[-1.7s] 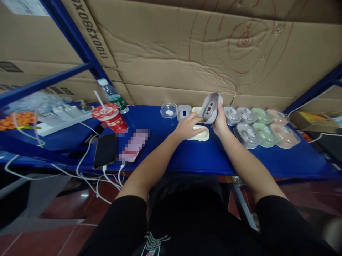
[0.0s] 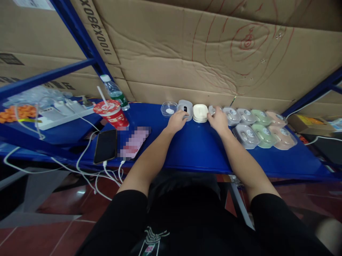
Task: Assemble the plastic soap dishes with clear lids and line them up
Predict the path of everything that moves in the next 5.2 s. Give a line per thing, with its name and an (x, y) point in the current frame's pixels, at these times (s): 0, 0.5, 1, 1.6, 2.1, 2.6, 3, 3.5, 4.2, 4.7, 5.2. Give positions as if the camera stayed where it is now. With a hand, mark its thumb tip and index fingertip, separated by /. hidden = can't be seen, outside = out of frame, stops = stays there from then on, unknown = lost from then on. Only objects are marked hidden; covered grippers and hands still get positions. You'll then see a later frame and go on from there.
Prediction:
clear soap dish lid: (215, 110) (215, 110) (215, 110) (215, 110) (215, 110) (215, 113) (215, 113) (215, 114) (206, 111) (168, 105) (169, 108)
left hand: (186, 119)/(189, 116) (185, 117)/(187, 115) (185, 115)/(187, 114) (185, 118)/(188, 115) (185, 118)/(188, 115) (185, 118)/(188, 115) (186, 118)/(188, 116) (187, 118)/(188, 112) (196, 121)/(197, 114) (173, 109)/(171, 108) (174, 114)/(171, 108)
right hand: (209, 114)/(212, 108) (202, 122)/(202, 117) (201, 123)/(201, 118) (201, 123)/(201, 118) (201, 123)/(202, 118) (210, 118)/(216, 109) (210, 119)/(214, 110) (215, 113)/(217, 108) (222, 99)/(213, 103) (213, 118)/(213, 113) (213, 120)/(211, 119)

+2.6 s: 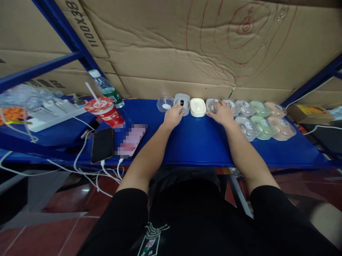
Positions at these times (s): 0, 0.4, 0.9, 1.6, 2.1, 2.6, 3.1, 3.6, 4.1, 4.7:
clear soap dish lid: (213, 106) (213, 106) (213, 107) (204, 105) (164, 100) (165, 103) stops
grey soap dish shell: (213, 108) (213, 108) (213, 108) (213, 108) (212, 107) (213, 107) (213, 98) (189, 97) (179, 96) (181, 100)
cream soap dish tray: hidden hidden hidden hidden hidden hidden (210, 110) (210, 110) (211, 109) (204, 100)
left hand: (183, 113)/(185, 110) (183, 112)/(185, 111) (184, 112)/(185, 107) (194, 116)/(194, 108) (169, 104)/(167, 103) (171, 109)/(167, 103) (169, 109)/(164, 98) (196, 112)/(198, 109) (178, 107)/(184, 103) (181, 109)/(183, 105)
right hand: (208, 112)/(214, 103) (209, 113)/(212, 104) (213, 106)/(215, 101) (220, 92)/(210, 96) (211, 112)/(211, 106) (211, 114)/(209, 113) (211, 105)/(210, 100) (197, 107)/(193, 99) (210, 116)/(211, 115) (205, 110)/(203, 107)

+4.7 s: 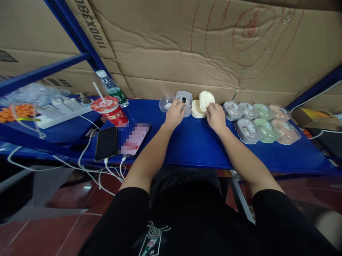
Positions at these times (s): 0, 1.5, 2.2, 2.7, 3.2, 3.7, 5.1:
cream soap dish tray: (207, 101) (202, 106) stops
clear soap dish lid: (232, 110) (229, 109) (222, 111) (222, 111) (222, 111) (222, 110) (162, 79)
grey soap dish shell: (232, 113) (230, 112) (222, 114) stops
left hand: (184, 110)/(186, 106) (185, 110)/(185, 104) (183, 107)/(181, 104) (184, 106)/(181, 105) (183, 107)/(180, 104) (184, 107)/(181, 106) (165, 96)/(166, 96)
right hand: (207, 111)/(205, 109) (218, 111)/(224, 105) (213, 113)/(221, 105) (213, 113)/(221, 105) (213, 113)/(221, 105) (213, 113)/(221, 105) (214, 105)/(220, 99)

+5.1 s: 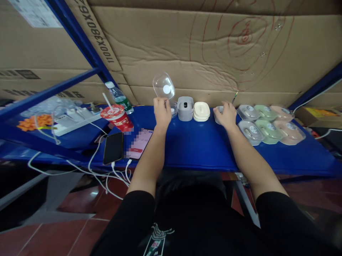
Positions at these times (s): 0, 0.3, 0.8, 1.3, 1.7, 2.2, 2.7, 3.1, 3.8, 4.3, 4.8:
clear soap dish lid: (164, 87) (167, 106) stops
grey soap dish shell: (221, 114) (221, 114) (220, 113) (220, 107) (214, 103) (203, 100) (223, 92) (222, 100) (216, 102) (210, 96) (205, 94)
cream soap dish tray: hidden hidden hidden hidden (209, 104) (198, 102) (199, 96) (205, 110) (201, 108) stops
left hand: (167, 101)/(168, 101) (166, 108)/(167, 109) (173, 112)/(169, 111) (173, 111)/(169, 108) (189, 111)/(189, 109) (200, 118)/(200, 118) (199, 114)/(199, 114) (198, 117)/(201, 116) (201, 115)/(200, 114) (206, 113)/(204, 108) (200, 108)/(199, 103)
right hand: (214, 108)/(220, 102) (214, 116)/(219, 111) (216, 115)/(221, 108) (219, 109)/(222, 103) (221, 101)/(216, 96) (203, 113)/(200, 104) (217, 103)/(217, 96) (225, 102)/(220, 102) (218, 104)/(216, 104) (210, 108)/(208, 101) (203, 113)/(199, 102)

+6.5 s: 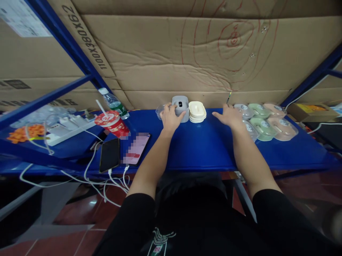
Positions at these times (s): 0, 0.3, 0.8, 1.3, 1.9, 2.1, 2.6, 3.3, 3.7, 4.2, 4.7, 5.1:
clear soap dish lid: (247, 129) (237, 127) (228, 123) (216, 126) (209, 108) (202, 100) (162, 108) stops
grey soap dish shell: (250, 134) (237, 130) (228, 125) (216, 130) (213, 130) (213, 130) (215, 129) (210, 126) (215, 111) (218, 107) (218, 99) (201, 98)
cream soap dish tray: hidden hidden hidden hidden hidden hidden hidden hidden (210, 110) (194, 91) (179, 95) (167, 85)
left hand: (184, 112)/(178, 106) (183, 112)/(178, 106) (184, 110)/(176, 103) (184, 109)/(176, 102) (207, 123)/(207, 117) (194, 113)/(196, 108) (164, 110)/(165, 106) (179, 106)/(178, 107) (212, 128)/(210, 129) (191, 110)/(189, 110) (180, 107)/(179, 107) (174, 103)/(172, 104)
right hand: (212, 112)/(221, 106) (214, 110)/(221, 107) (218, 123)/(223, 111) (206, 126)/(208, 114) (224, 100)/(216, 87) (219, 100)/(222, 85) (203, 125)/(209, 116) (200, 119)/(203, 116) (220, 97)/(206, 101) (226, 97)/(224, 91) (220, 99)/(228, 87) (199, 105)/(211, 95)

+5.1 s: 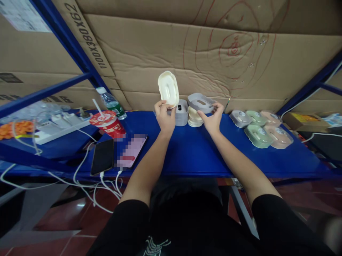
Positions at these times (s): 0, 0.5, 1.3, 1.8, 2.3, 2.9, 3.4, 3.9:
grey soap dish shell: (201, 103) (181, 106) (183, 111) (181, 106) stops
cream soap dish tray: (168, 89) (164, 91) (178, 98) (207, 103) (196, 111) stops
clear soap dish lid: (240, 117) (240, 117) (240, 117) (240, 117) (240, 117) (238, 116) (222, 119) (203, 124)
grey soap dish shell: (240, 121) (240, 121) (240, 121) (240, 121) (240, 121) (238, 119) (223, 122) (223, 121)
left hand: (174, 107)/(172, 108) (169, 105)/(166, 105) (179, 108)/(177, 107) (187, 115)/(185, 108) (184, 113)/(178, 110) (186, 113)/(178, 106) (186, 113)/(180, 106) (193, 118)/(194, 112)
right hand: (199, 110)/(211, 100) (175, 110)/(188, 102) (191, 105)/(193, 100) (211, 100)/(208, 102) (202, 106)/(202, 114) (224, 119)/(235, 113) (218, 118)/(225, 111) (213, 115)/(201, 120)

